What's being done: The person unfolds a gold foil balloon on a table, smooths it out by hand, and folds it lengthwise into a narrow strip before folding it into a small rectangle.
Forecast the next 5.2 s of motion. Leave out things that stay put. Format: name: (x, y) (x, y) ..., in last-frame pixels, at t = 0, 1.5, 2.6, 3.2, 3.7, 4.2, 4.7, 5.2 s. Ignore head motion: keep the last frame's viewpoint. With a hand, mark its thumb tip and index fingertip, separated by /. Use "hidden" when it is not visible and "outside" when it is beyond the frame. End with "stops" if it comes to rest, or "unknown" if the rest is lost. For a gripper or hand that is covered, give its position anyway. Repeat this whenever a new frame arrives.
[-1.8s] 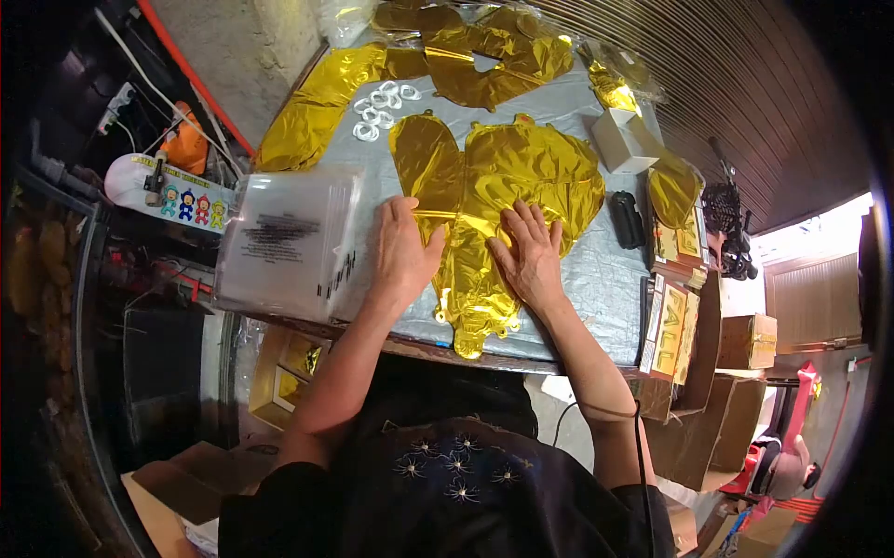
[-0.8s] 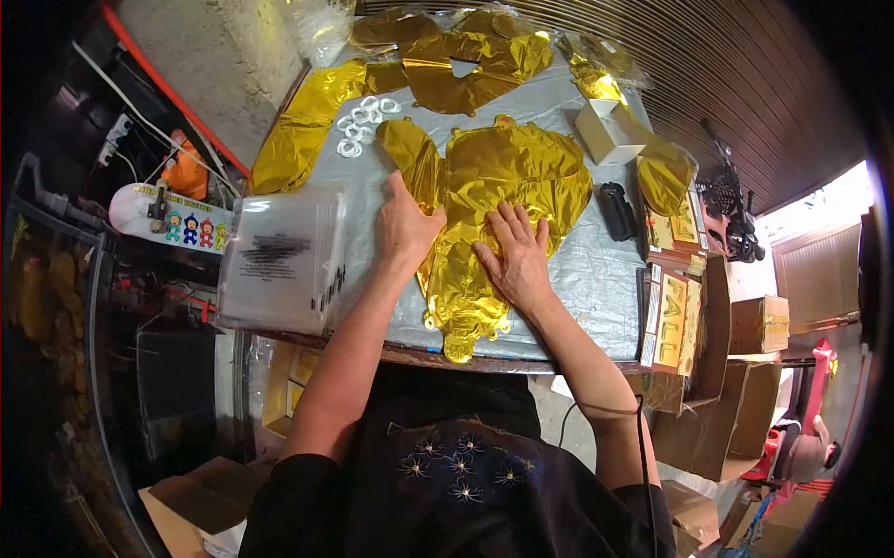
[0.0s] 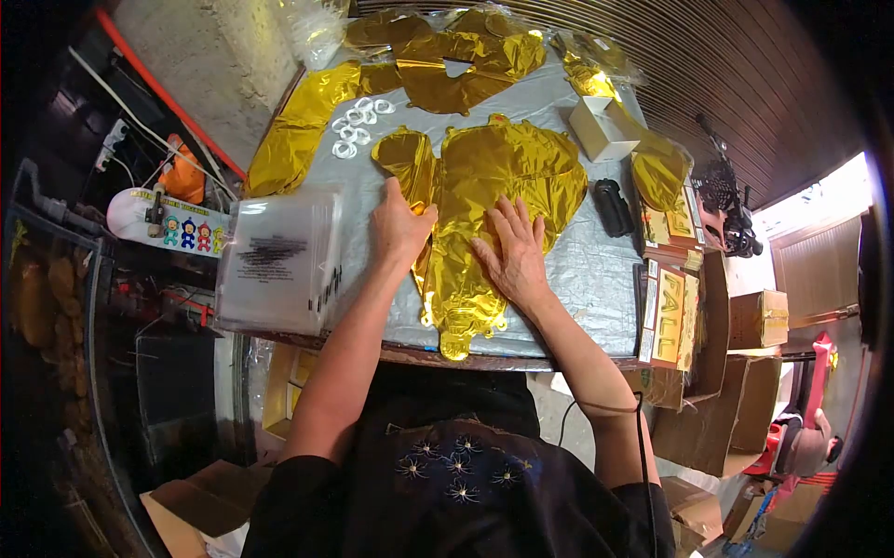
gold foil letter balloon: (472, 220) (487, 216) (482, 222) (481, 221) (482, 224) (484, 220) (489, 217) (490, 214)
left hand: (433, 205)/(401, 188) (444, 179)/(453, 166) (457, 200)/(451, 170) (458, 199)/(452, 170) (461, 201)/(453, 169) (463, 207)/(454, 166) (446, 178)/(446, 154) (449, 187)/(447, 166)
right hand: (475, 243)/(492, 210) (474, 246)/(491, 211) (449, 311)/(435, 293) (440, 323)/(419, 280) (452, 311)/(435, 269) (452, 313)/(433, 275) unknown

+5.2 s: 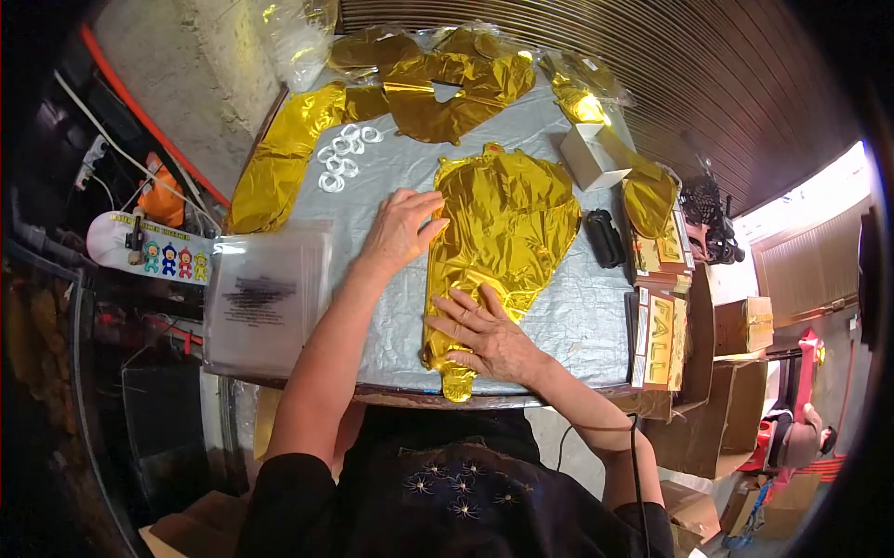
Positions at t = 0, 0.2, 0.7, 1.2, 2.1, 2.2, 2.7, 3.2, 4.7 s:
left hand: (442, 224)/(440, 202) (442, 223)/(440, 200) (444, 209)/(442, 175) (442, 211)/(441, 178) (487, 217)/(492, 201) (486, 218)/(490, 202) (486, 220)/(489, 200) (487, 220)/(490, 201) (491, 227)/(495, 203)
right hand: (447, 358)/(429, 320) (454, 315)/(452, 272) unknown

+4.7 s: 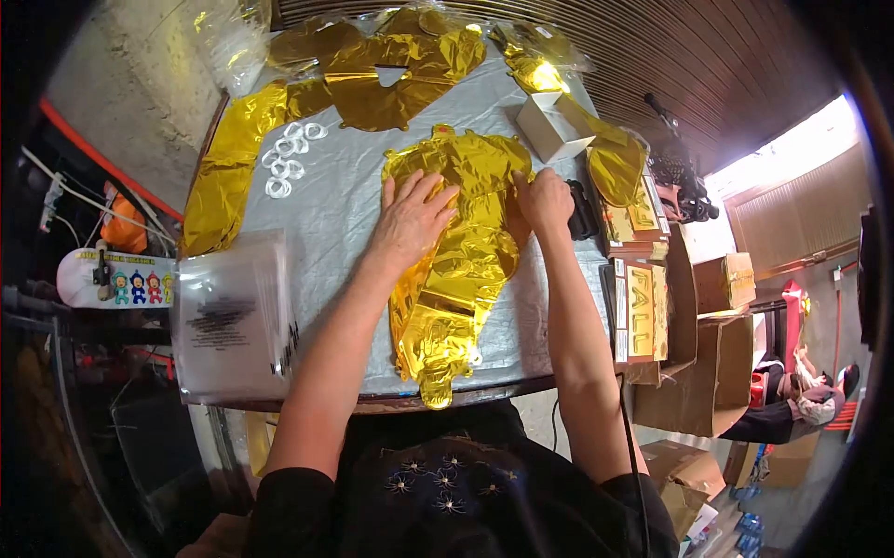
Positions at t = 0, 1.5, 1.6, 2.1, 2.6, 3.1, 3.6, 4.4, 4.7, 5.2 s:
left hand: (448, 213)/(451, 187) (449, 214)/(451, 192) (451, 214)/(452, 192) (451, 213)/(441, 188) (452, 211)/(438, 192) (425, 196)/(424, 186) (448, 204)/(446, 193) unknown
right hand: (513, 174)/(538, 184) (487, 195)/(462, 184) (487, 194)/(462, 183) (485, 200)/(461, 186) (472, 208)/(457, 188) (473, 205)/(457, 188) (473, 204)/(458, 189) (455, 145)/(479, 142) (461, 145)/(474, 145) (462, 209)/(470, 204)

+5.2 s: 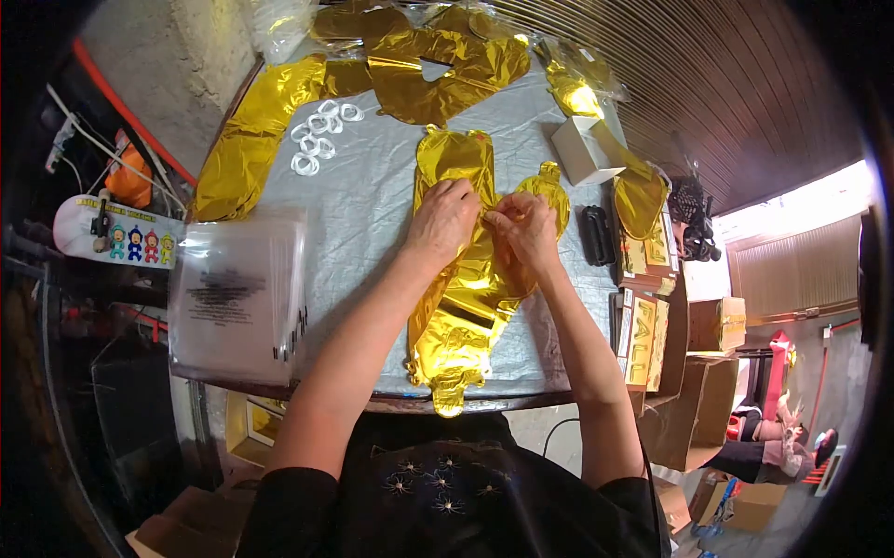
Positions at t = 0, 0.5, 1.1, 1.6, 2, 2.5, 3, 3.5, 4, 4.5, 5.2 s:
left hand: (475, 207)/(473, 203) (452, 196)/(462, 188) (427, 192)/(432, 174) (469, 200)/(482, 173) (473, 195)/(484, 170) (474, 197)/(484, 168) (475, 194)/(484, 170) (486, 213)/(491, 193) (480, 222)/(483, 200) stops
right hand: (490, 218)/(498, 214) (474, 227)/(474, 216) (471, 228)/(472, 217) (453, 256)/(447, 229) (422, 322)/(399, 264) (425, 394)/(395, 329) (424, 361)/(412, 300) (423, 361)/(412, 301) (478, 283)/(469, 243) (541, 223)/(555, 211) (546, 198)/(551, 197)

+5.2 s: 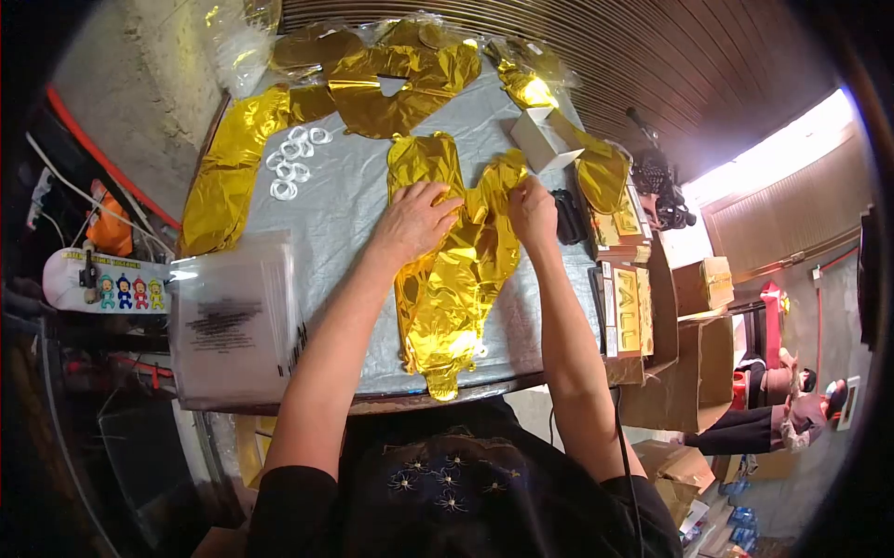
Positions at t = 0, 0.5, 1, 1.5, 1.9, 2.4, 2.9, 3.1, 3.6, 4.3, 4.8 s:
gold foil letter balloon: (447, 259) (440, 260) (436, 259) (436, 257) (436, 257) (435, 257) (430, 258) stops
left hand: (452, 220)/(458, 202) (441, 224)/(441, 212) (438, 224)/(448, 196) (447, 222)/(454, 184) (440, 217)/(449, 190) (450, 182)/(463, 178) (445, 198)/(456, 197) (444, 199)/(460, 196) (443, 210)/(464, 197) (417, 146)/(427, 137) (388, 178)/(375, 176)
right hand: (512, 189)/(517, 187) (485, 239)/(478, 207) (468, 241)/(469, 202) (471, 238)/(467, 202) (471, 238)/(465, 202) (471, 236)/(463, 202) (445, 251)/(461, 213) (423, 282)/(451, 234) (453, 291)/(455, 255) (442, 231)/(441, 223) (443, 232)/(443, 221)

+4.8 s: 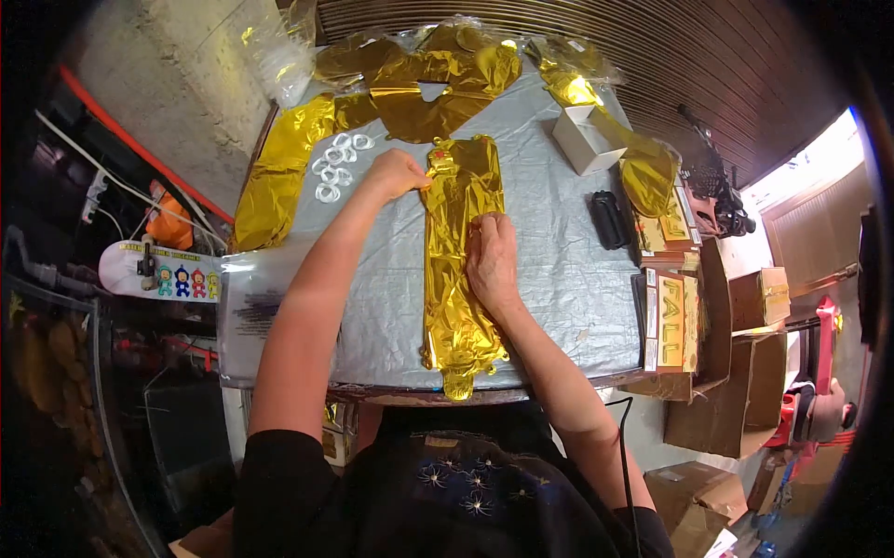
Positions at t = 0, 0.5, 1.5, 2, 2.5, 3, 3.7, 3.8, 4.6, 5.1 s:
left hand: (428, 181)/(416, 180) (435, 175)/(435, 176) (451, 173)/(449, 152) (465, 165)/(473, 145) (493, 193)/(496, 175) (496, 185)/(493, 157) (493, 185)/(493, 151) (494, 184)/(493, 150) (500, 190)/(494, 151) unknown
right hand: (478, 235)/(478, 223) (482, 229)/(484, 215) (474, 230)/(478, 208) (454, 240)/(458, 217) (453, 242)/(457, 217) (452, 244)/(458, 215) (452, 247)/(457, 220) (444, 263)/(442, 242) (448, 290)/(439, 236) (465, 396)/(427, 346)

